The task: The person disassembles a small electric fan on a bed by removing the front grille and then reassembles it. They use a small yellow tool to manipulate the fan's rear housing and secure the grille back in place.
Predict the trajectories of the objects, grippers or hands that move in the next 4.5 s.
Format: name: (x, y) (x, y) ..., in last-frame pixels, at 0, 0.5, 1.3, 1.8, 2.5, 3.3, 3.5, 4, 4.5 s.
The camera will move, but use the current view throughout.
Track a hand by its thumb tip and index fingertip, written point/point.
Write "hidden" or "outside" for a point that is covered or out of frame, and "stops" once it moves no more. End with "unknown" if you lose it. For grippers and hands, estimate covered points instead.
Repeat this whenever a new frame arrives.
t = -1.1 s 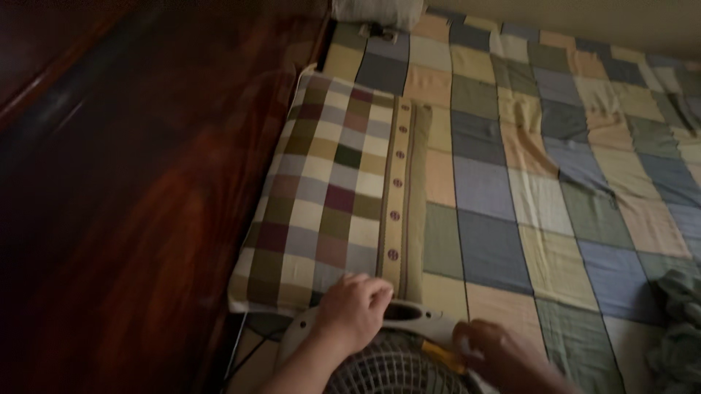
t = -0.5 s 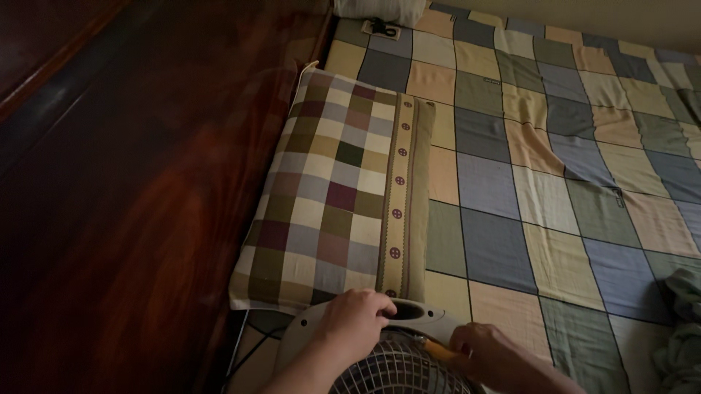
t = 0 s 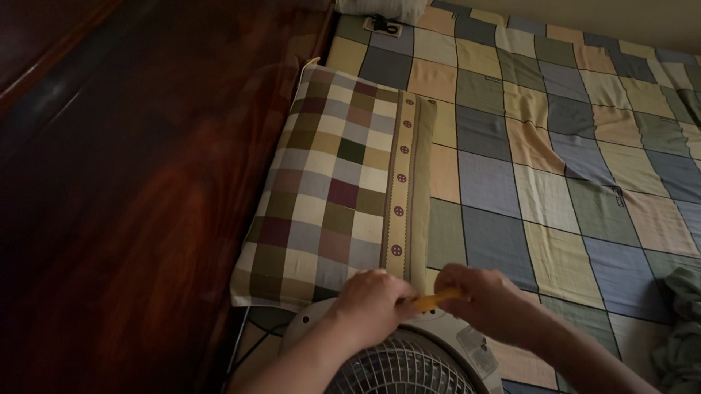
small yellow tool: (434, 300) (415, 302) (417, 307) (416, 310) (413, 309) (362, 285) stops
left hand: (419, 316)/(415, 311) (410, 320)/(406, 306) (415, 323)/(412, 306) (414, 325)/(411, 311) (413, 322)/(410, 310) (360, 306)/(351, 295) stops
right hand: (437, 303)/(436, 294) (428, 292)/(423, 286) (421, 294)/(423, 292) (419, 297)/(431, 298) (416, 298)/(431, 298) (397, 332)/(396, 333) (399, 328)/(401, 329) (403, 334)/(395, 327) (401, 334)/(401, 329)

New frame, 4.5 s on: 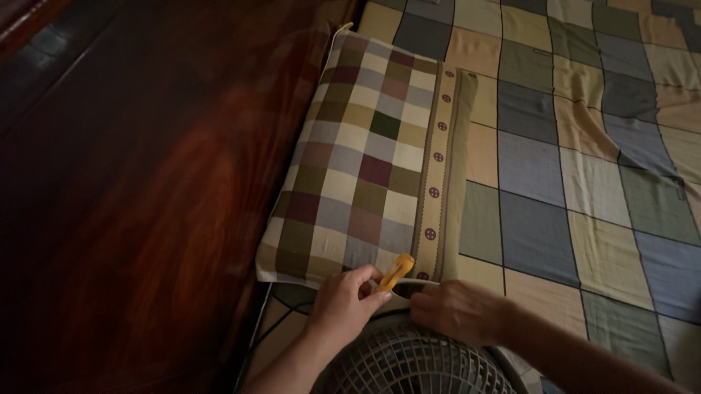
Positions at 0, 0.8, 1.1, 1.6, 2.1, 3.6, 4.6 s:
small yellow tool: (394, 275) (396, 279) (397, 280) (399, 277) (399, 281) (397, 280) (458, 312)
left hand: (390, 296)/(379, 287) (389, 300)/(381, 292) (390, 299)/(379, 289) (391, 299)/(383, 290) (390, 301)/(383, 292) (388, 299)/(380, 292) (381, 374)/(354, 314)
right hand: (428, 329)/(428, 323) (427, 332)/(433, 325) (434, 329)/(437, 321) (435, 328)/(439, 323) (430, 328)/(428, 323) (427, 320)/(423, 317) (461, 307)/(465, 307)

